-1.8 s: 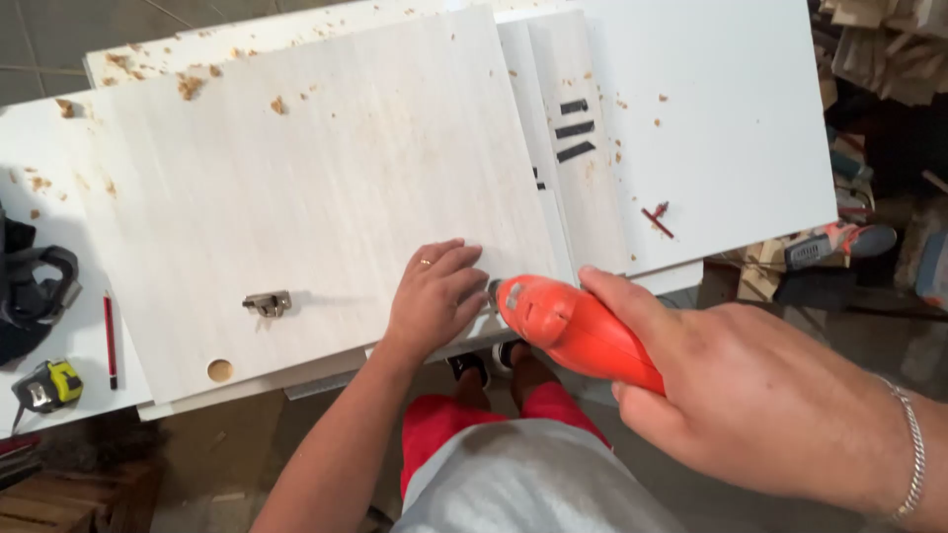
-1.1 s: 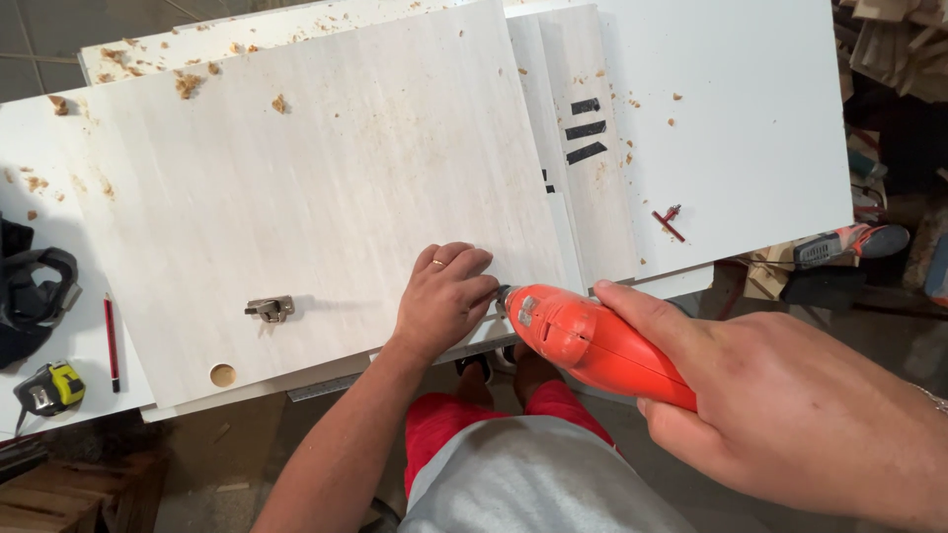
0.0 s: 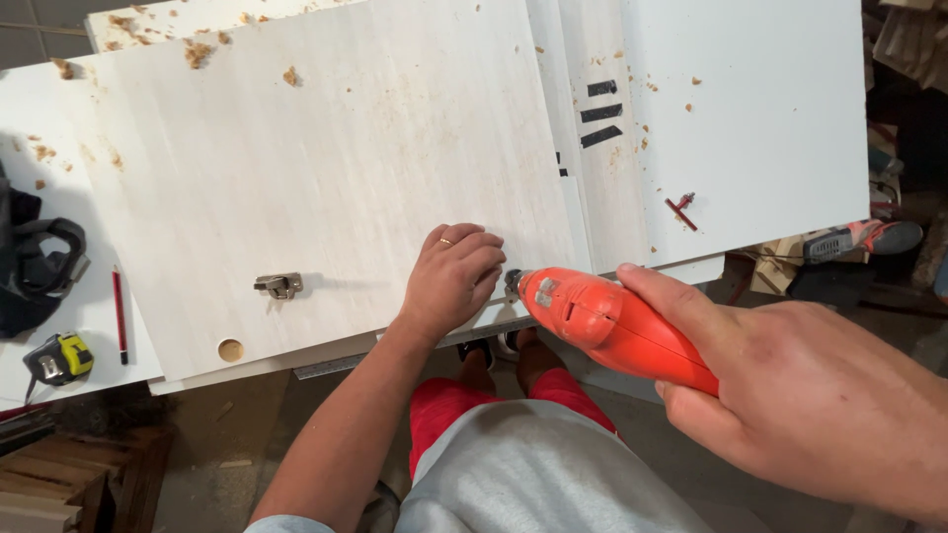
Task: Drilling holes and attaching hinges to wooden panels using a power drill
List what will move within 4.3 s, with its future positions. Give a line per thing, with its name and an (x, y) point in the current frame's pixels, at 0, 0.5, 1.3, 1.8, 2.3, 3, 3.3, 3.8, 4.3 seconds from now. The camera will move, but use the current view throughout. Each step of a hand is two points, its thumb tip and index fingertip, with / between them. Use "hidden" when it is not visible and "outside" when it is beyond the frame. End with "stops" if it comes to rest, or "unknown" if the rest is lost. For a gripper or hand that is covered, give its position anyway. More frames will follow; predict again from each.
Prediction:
orange power drill: (613, 324) (609, 337) (604, 332) (603, 335) (605, 342) (633, 347) (594, 327) (605, 333) (630, 323)
left hand: (495, 263)/(499, 263) (521, 327)/(553, 267) (602, 383)/(595, 291) (602, 388)/(597, 303) (608, 400)/(602, 300) (623, 433)/(595, 343) (549, 407)/(520, 325) (542, 417)/(510, 333) (559, 412)/(522, 319)
right hand: (684, 397)/(633, 269) (679, 408)/(625, 279) (664, 388)/(610, 275) (665, 400)/(618, 283) (662, 401)/(613, 283) (704, 392)/(663, 288) (689, 371)/(651, 280) (686, 359)/(659, 284) (773, 372)/(705, 267)

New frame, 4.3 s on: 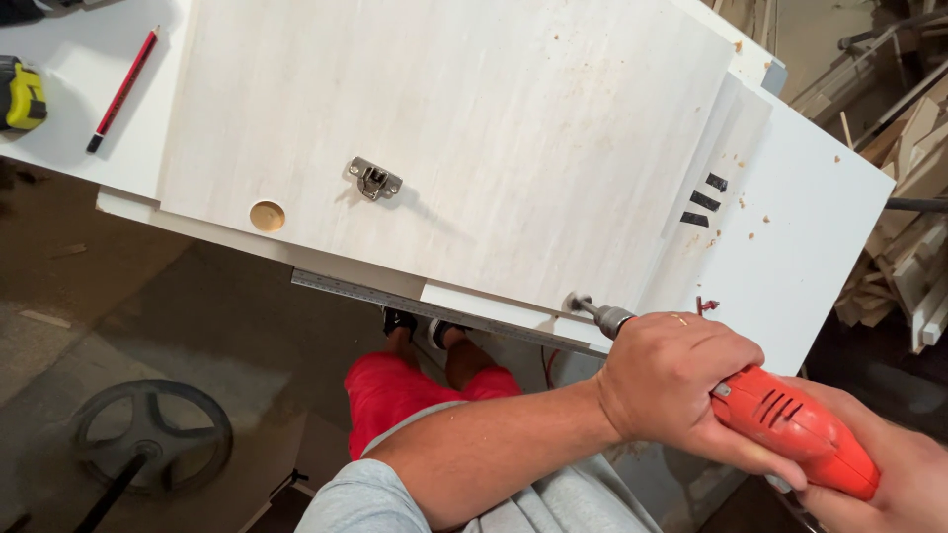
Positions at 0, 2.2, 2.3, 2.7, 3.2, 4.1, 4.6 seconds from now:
orange power drill: (755, 409) (748, 385) (746, 400) (752, 416) (752, 421) (745, 411) (746, 411)
left hand: (799, 486)/(738, 373) (776, 465)/(732, 353) (771, 468)/(731, 354) (766, 468)/(727, 356) (765, 469)/(730, 361) (752, 464)/(720, 352) (754, 460)/(722, 351)

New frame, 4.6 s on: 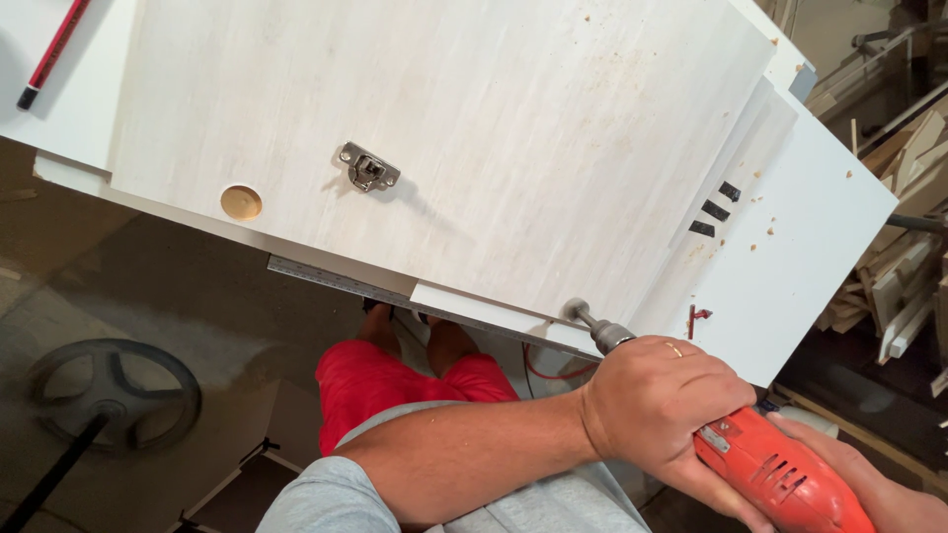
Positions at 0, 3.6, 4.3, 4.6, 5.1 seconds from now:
right hand: outside/(792, 422) outside/(800, 436) outside/(793, 432) (809, 521)/(786, 438) (792, 497)/(772, 437)

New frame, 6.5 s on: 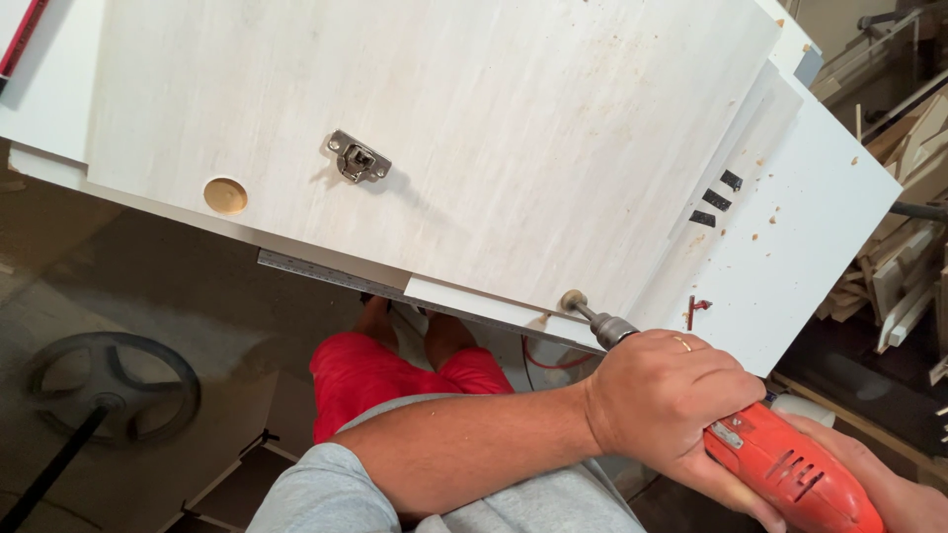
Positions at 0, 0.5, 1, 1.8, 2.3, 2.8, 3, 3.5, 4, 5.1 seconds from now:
left hand: outside/(739, 401) outside/(737, 407) (777, 522)/(732, 404) (762, 523)/(724, 401) (757, 525)/(726, 400) (754, 524)/(725, 397) (754, 523)/(727, 398) (750, 522)/(722, 394) (756, 514)/(727, 387) (747, 520)/(725, 393)

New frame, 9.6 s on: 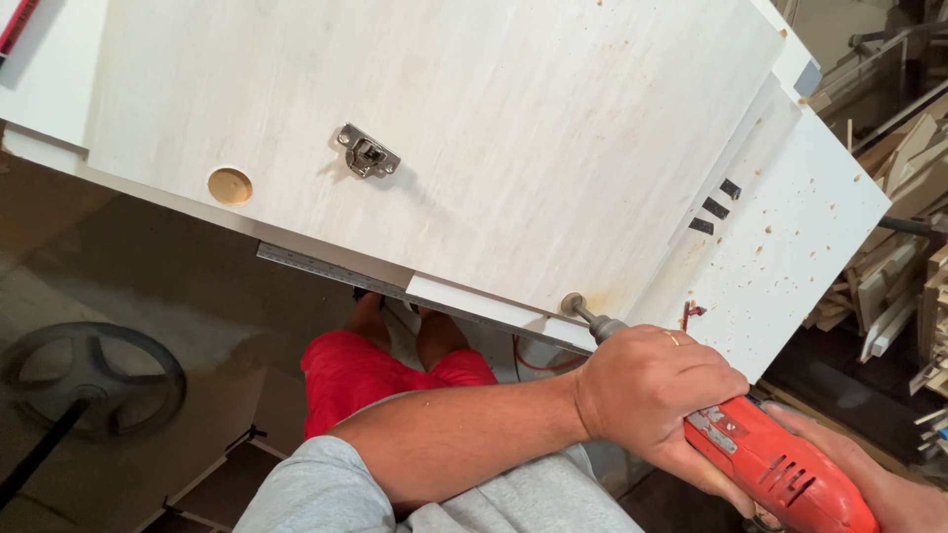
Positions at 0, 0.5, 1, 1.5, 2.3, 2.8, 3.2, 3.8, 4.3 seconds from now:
right hand: outside/(782, 405) outside/(785, 411) outside/(783, 405) outside/(778, 400) outside/(784, 393) outside/(780, 407) outside/(779, 405) (803, 528)/(781, 391) outside/(776, 404)

